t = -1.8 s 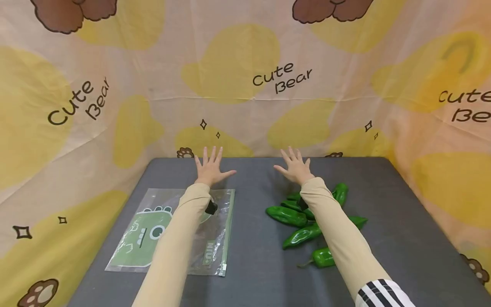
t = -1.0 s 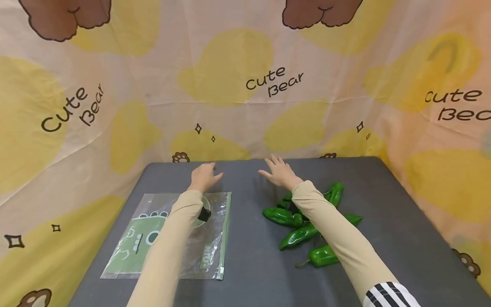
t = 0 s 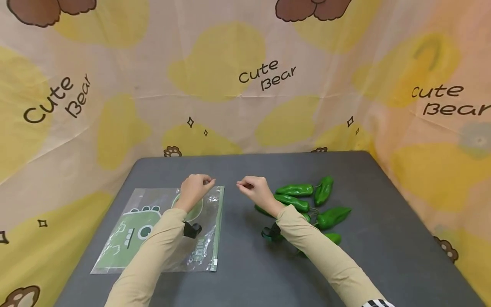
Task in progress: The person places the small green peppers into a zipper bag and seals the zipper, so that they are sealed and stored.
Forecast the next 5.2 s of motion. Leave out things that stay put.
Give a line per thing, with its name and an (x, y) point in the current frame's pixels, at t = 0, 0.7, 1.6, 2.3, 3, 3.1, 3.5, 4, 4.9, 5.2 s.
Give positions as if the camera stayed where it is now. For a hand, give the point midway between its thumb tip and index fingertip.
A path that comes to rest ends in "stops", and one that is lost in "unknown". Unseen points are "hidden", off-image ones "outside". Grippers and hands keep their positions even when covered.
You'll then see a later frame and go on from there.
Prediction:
clear zipper bag with green cartoon print: (159, 229) (159, 229) (159, 229) (164, 227) (176, 225) stops
left hand: (211, 182) (216, 212) (216, 220) (219, 221) (227, 218) (227, 218) (227, 219) (226, 217) (220, 212) (217, 205)
right hand: (234, 187) (240, 192) (234, 208) (232, 218) stops

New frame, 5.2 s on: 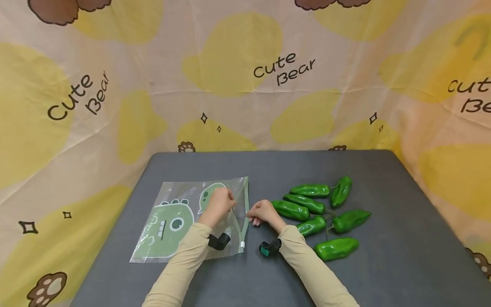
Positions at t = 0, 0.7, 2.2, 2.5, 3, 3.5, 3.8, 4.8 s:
clear zipper bag with green cartoon print: (190, 220) (191, 220) (191, 224) (191, 224) (193, 224) (204, 224) stops
left hand: (230, 203) (212, 199) (192, 209) (198, 206) (202, 203) (205, 205) (210, 203) (211, 205)
right hand: (244, 216) (245, 218) (248, 216) (248, 215) (249, 213) (256, 201) (256, 202) (287, 201)

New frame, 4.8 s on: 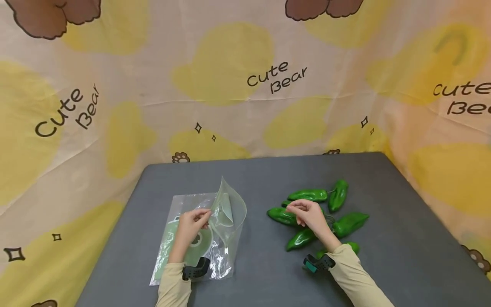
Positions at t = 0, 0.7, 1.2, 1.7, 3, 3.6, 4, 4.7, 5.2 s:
slender green pepper: (288, 205) (288, 205) (288, 205) (288, 205) (299, 209) (296, 205) (289, 198) (289, 205) (279, 211)
right hand: (285, 208) (298, 210) (302, 210) (307, 210) (310, 212) (307, 208) (304, 202) (302, 201) (295, 203)

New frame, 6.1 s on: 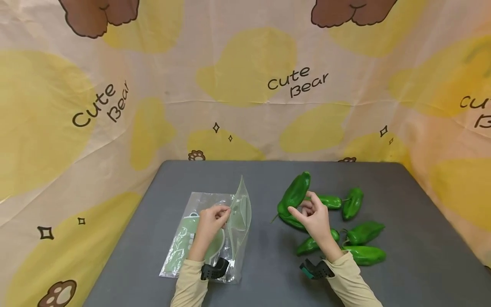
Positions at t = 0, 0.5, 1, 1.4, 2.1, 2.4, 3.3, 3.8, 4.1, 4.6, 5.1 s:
slender green pepper: (294, 194) (284, 193) (266, 199) (254, 213) (254, 217) (251, 221) (252, 222) (241, 220) stops
right hand: (291, 203) (282, 200) (264, 206) (252, 219) (251, 224) (250, 227) (253, 228) (253, 228) (257, 226) (275, 219) (294, 212)

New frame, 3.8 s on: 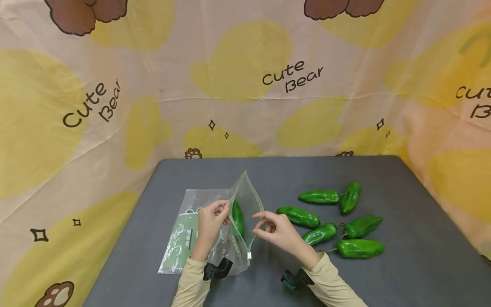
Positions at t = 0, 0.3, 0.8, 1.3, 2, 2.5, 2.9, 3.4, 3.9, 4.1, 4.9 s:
plump green pepper: (299, 217) (299, 217) (299, 217) (299, 217) (299, 217) (295, 205) (299, 199) (294, 196) (289, 191) (284, 188) (290, 189)
right hand: (249, 226) (253, 224) (272, 215) (291, 208) (297, 213) (300, 217) (298, 216) (296, 215) (293, 212) stops

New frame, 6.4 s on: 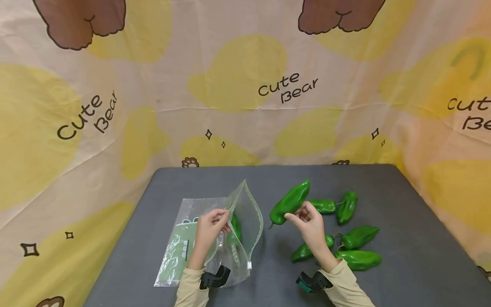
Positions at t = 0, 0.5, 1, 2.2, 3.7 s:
plump green pepper: (289, 203) (275, 208) (261, 216) (246, 226) (248, 226)
right hand: (287, 214) (273, 219) (261, 226) (247, 236) (246, 223)

